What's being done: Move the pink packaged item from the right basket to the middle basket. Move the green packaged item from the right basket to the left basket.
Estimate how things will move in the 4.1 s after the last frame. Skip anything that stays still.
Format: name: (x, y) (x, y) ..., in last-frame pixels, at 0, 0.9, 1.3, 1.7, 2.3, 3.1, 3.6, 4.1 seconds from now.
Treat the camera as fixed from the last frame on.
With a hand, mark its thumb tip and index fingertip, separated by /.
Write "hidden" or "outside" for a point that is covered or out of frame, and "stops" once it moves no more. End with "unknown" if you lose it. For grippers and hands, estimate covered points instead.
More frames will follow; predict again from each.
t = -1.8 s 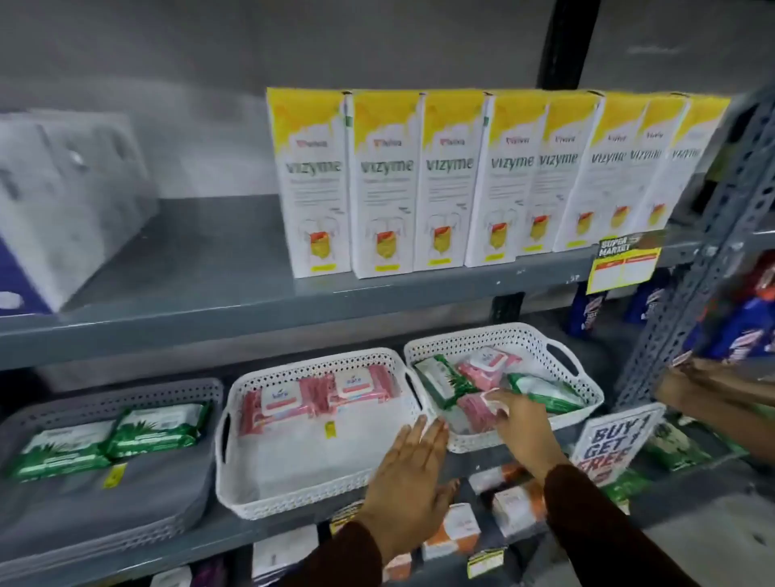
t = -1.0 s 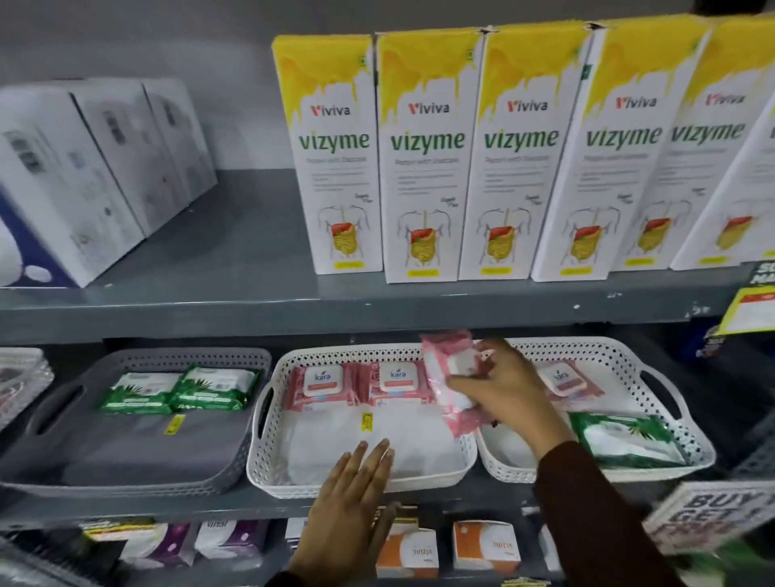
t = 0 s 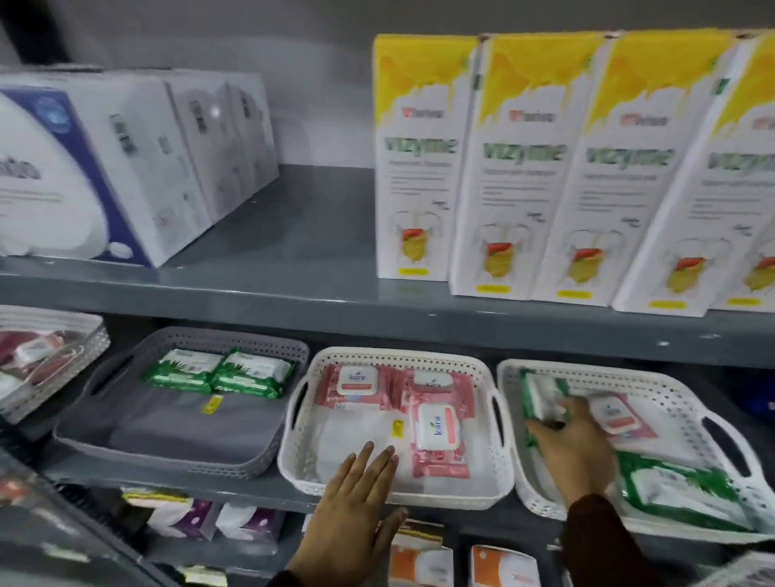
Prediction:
green and white wipes pack: (544, 402) (208, 396) (223, 408) stops
green and white wipes pack: (681, 493) (681, 493) (681, 493) (664, 484) (561, 460) (163, 400) (155, 400) (155, 400)
pink Kara wipes pack: (614, 416) (614, 416) (614, 416) (614, 416) (614, 416) (614, 416) (614, 416) (579, 409)
left hand: (403, 513)/(394, 462) (180, 474)/(189, 455) (344, 506)/(344, 471) (444, 509)/(433, 490) (386, 511)/(388, 475) (130, 467)/(135, 431) (218, 465)/(224, 434) (373, 488)/(364, 458)
right hand: (526, 420)/(552, 409) (210, 417)/(220, 404) (452, 414)/(446, 408) (627, 456)/(651, 467) (556, 488)/(578, 445) (181, 387)/(158, 367) (301, 385)/(290, 364) (562, 392)/(593, 399)

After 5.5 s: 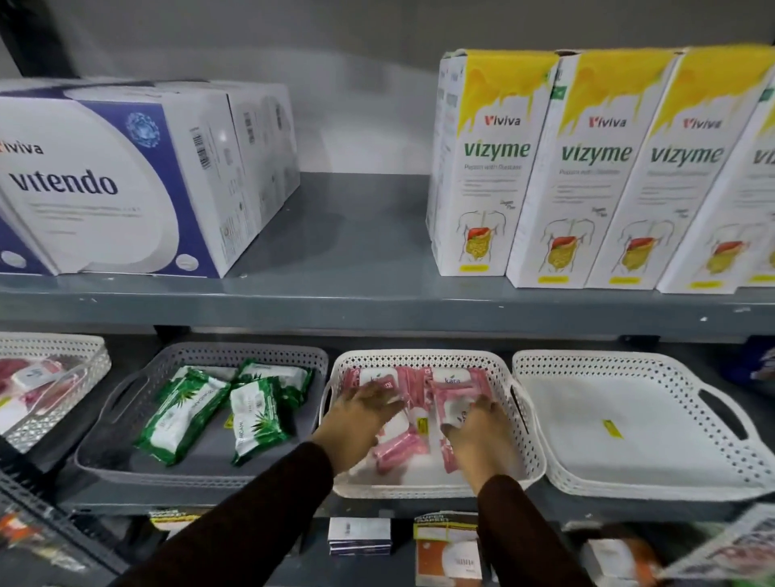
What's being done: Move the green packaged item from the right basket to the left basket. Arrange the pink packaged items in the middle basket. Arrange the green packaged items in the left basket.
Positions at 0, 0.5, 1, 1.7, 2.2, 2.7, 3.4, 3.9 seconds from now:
pink Kara wipes pack: (458, 421) (466, 428) (454, 440) (462, 426) (468, 427) stops
green and white wipes pack: (257, 418) (257, 418) (257, 418) (257, 418) (257, 418) (251, 435) (257, 432) (258, 423)
green and white wipes pack: (183, 414) (183, 414) (183, 414) (183, 414) (199, 399) (196, 423) (192, 440) (193, 424)
left hand: (369, 425)/(404, 395) (382, 437)/(398, 406) (383, 445)/(397, 404) (405, 434)/(399, 402) (202, 435)/(186, 421) (168, 439)/(166, 418) (186, 429)/(163, 423) (198, 414)/(201, 377)
right hand: (442, 424)/(470, 405) (451, 439)/(473, 411) (468, 466)/(452, 422) (448, 439)/(462, 407) (304, 427)/(296, 408) (228, 427)/(253, 419) (241, 436)/(246, 405) (223, 430)/(244, 394)

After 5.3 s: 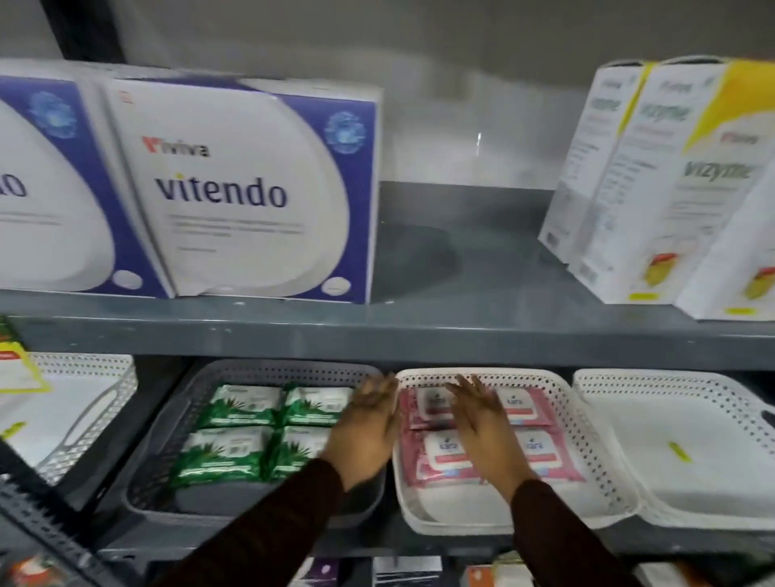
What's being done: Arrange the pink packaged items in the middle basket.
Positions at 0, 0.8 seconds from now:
pink Kara wipes pack: (446, 454) (466, 459)
left hand: (401, 408)/(396, 381) (481, 421)/(462, 393)
right hand: (456, 399)/(446, 382) (526, 418)/(515, 393)

